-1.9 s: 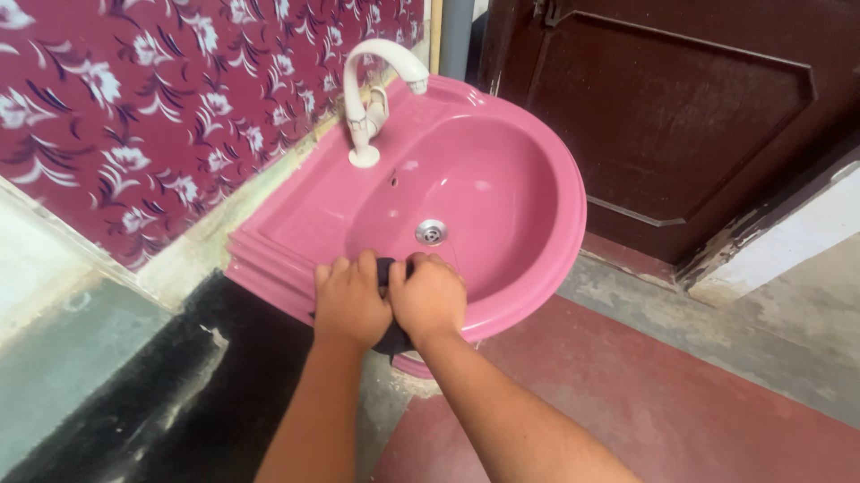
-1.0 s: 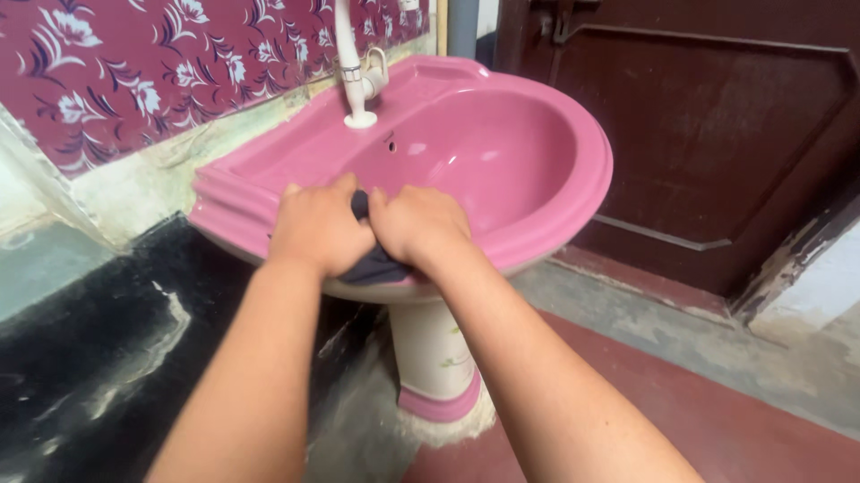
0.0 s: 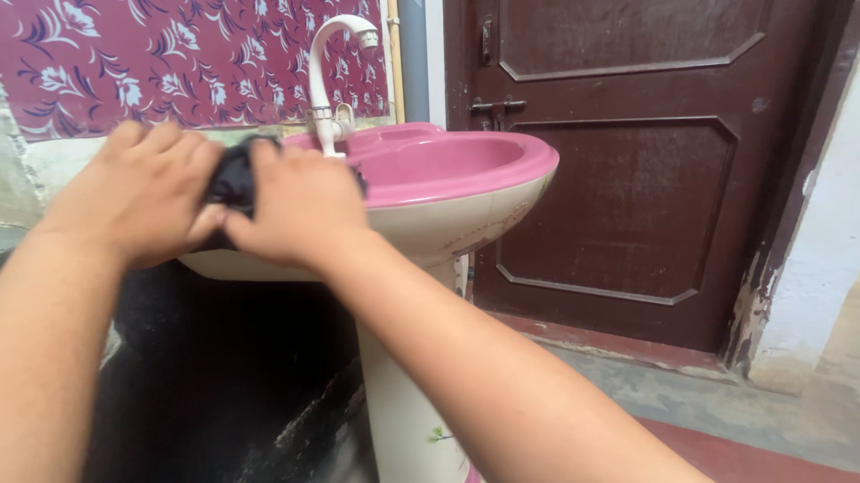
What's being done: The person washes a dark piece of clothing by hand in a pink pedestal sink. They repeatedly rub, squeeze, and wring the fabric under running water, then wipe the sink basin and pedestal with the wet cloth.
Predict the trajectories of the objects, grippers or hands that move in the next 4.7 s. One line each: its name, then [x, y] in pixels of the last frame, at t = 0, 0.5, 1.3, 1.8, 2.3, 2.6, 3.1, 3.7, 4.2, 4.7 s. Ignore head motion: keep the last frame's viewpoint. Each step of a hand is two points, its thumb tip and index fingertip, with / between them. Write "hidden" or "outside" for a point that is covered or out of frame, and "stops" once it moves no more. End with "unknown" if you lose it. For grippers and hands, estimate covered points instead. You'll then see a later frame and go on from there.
dark navy cloth: [238, 188] [225, 179] [233, 211] [228, 211] [254, 230] [246, 227] [217, 205] [255, 221] [367, 227] [397, 239]
left hand: [216, 217]/[200, 165] [198, 249]/[164, 170] [233, 262]/[219, 167] [229, 272]/[245, 203] [261, 267]/[233, 152] [258, 273]/[232, 140] [225, 270]/[191, 144] [281, 274]/[217, 153] [362, 262]/[338, 175] [396, 267]/[371, 188]
right hand: [233, 222]/[268, 158] [212, 251]/[163, 171] [242, 228]/[224, 158] [236, 242]/[198, 153] [299, 265]/[249, 153] [286, 261]/[243, 161] [235, 254]/[198, 161] [294, 281]/[224, 172] [382, 272]/[349, 153] [418, 274]/[394, 165]

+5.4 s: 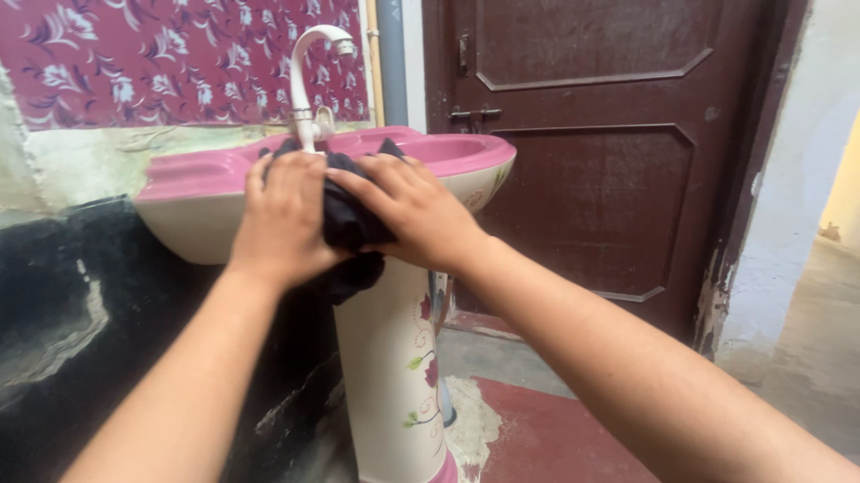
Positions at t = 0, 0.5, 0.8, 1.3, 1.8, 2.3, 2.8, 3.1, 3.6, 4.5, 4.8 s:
dark navy cloth: [345, 221] [448, 202] [495, 182] [506, 197] [499, 207] [522, 216] [496, 220] [451, 208] [445, 222] [369, 224] [380, 226]
left hand: [357, 244]/[324, 162] [434, 216]/[425, 163] [479, 172]/[475, 149] [507, 169]/[492, 160] [491, 207]/[485, 161] [533, 203]/[511, 180] [484, 222]/[483, 166] [444, 222]/[439, 165] [446, 230]/[436, 167] [362, 254]/[356, 170] [375, 249]/[351, 168]
right hand: [364, 250]/[334, 168] [455, 211]/[455, 150] [504, 177]/[506, 144] [524, 134]/[512, 148] [526, 166]/[532, 139] [525, 129]/[513, 152] [508, 144]/[500, 146] [456, 212]/[469, 152] [463, 233]/[450, 155] [374, 251]/[366, 159] [415, 241]/[385, 150]

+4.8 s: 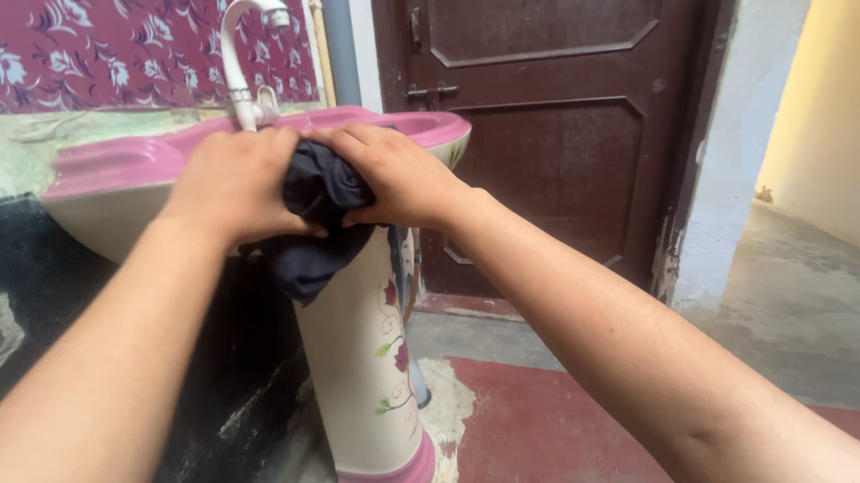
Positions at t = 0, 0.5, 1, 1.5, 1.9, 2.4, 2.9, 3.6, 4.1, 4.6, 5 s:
dark navy cloth: [318, 212] [339, 205] [226, 207] [334, 204] [327, 206] [286, 210] [205, 205] [144, 167] [140, 176] [155, 184] [153, 177]
left hand: [316, 236]/[283, 155] [340, 232]/[312, 154] [251, 243]/[200, 159] [336, 223]/[299, 151] [310, 232]/[297, 149] [285, 242]/[259, 162] [218, 239]/[186, 143] [121, 221]/[72, 135] [135, 249]/[75, 161] [174, 226]/[69, 163] [180, 234]/[84, 155]
right hand: [356, 225]/[314, 133] [366, 219]/[339, 129] [264, 236]/[218, 156] [360, 216]/[338, 141] [337, 227]/[326, 141] [310, 233]/[290, 152] [235, 231]/[217, 170] [114, 234]/[81, 146] [113, 222]/[87, 167] [132, 224]/[72, 165] [121, 197]/[95, 147]

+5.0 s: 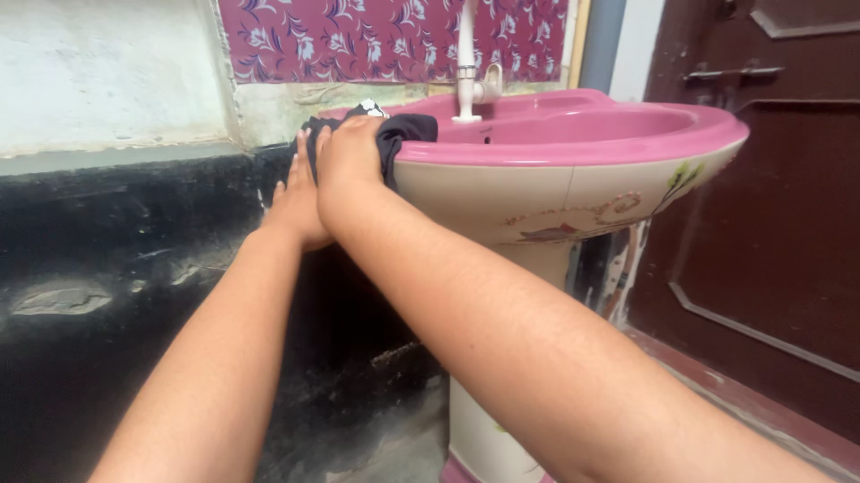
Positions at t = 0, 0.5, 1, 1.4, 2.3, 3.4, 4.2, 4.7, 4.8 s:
dark navy cloth: [360, 150] [360, 168] [347, 167] [354, 168] [400, 187] [459, 175] [468, 175] [556, 167] [587, 164]
left hand: [364, 203]/[321, 125] [389, 235]/[343, 122] [382, 224]/[332, 121] [396, 240]/[333, 123] [444, 215]/[397, 119] [474, 211]/[461, 82] [475, 212]/[481, 93] [556, 180]/[595, 90] [594, 184]/[626, 94]
right hand: [334, 163]/[329, 119] [388, 213]/[355, 142] [368, 188]/[347, 138] [368, 204]/[338, 126] [438, 207]/[415, 117] [479, 206]/[480, 97] [478, 208]/[503, 87] [607, 177]/[640, 93] [634, 198]/[678, 94]

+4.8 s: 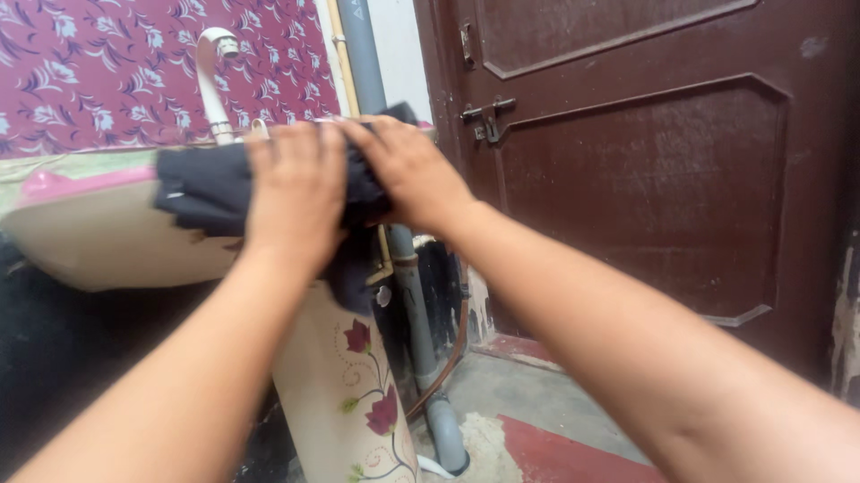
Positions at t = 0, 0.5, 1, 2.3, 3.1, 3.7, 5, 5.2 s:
dark navy cloth: [306, 195] [373, 223] [376, 210] [384, 195] [396, 190] [368, 223] [341, 376] [355, 389]
left hand: [332, 212]/[317, 128] [386, 232]/[365, 190] [402, 185]/[394, 155] [408, 178]/[406, 142] [427, 172]/[412, 159] [399, 248]/[416, 199] [352, 404]/[317, 350] [354, 429]/[314, 387]
right hand: [367, 216]/[345, 122] [414, 227]/[379, 182] [424, 212]/[409, 153] [441, 201]/[430, 137] [424, 185]/[411, 141] [421, 269]/[430, 191] [386, 371]/[398, 307] [395, 388]/[401, 321]

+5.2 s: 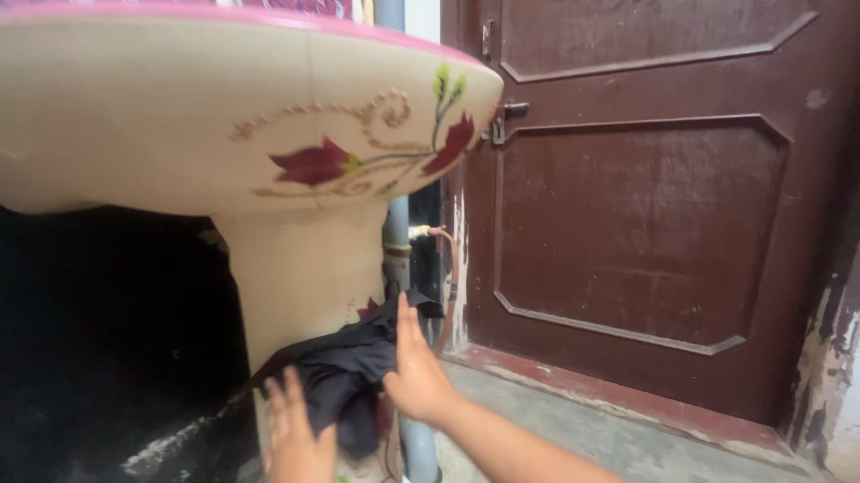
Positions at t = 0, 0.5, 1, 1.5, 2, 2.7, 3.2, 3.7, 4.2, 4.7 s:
dark navy cloth: [344, 372] [336, 325] [330, 331] [335, 388] [342, 311] [338, 418] [304, 344] [326, 415] [312, 346] [254, 386]
left hand: [334, 423]/[292, 367] [315, 343]/[270, 309] [315, 351]/[286, 307] [342, 421]/[298, 364] [337, 327]/[322, 280] [342, 447]/[291, 409] [278, 370]/[232, 348] [349, 453]/[288, 440] [327, 363]/[260, 361] [263, 451]/[186, 450]
right hand: [395, 372]/[409, 294] [364, 341]/[397, 286] [320, 367]/[344, 309] [335, 423]/[350, 365] [338, 326]/[347, 291] [353, 466]/[329, 405] [297, 365]/[272, 286] [356, 457]/[351, 412] [327, 378]/[327, 328] [264, 423]/[259, 377]

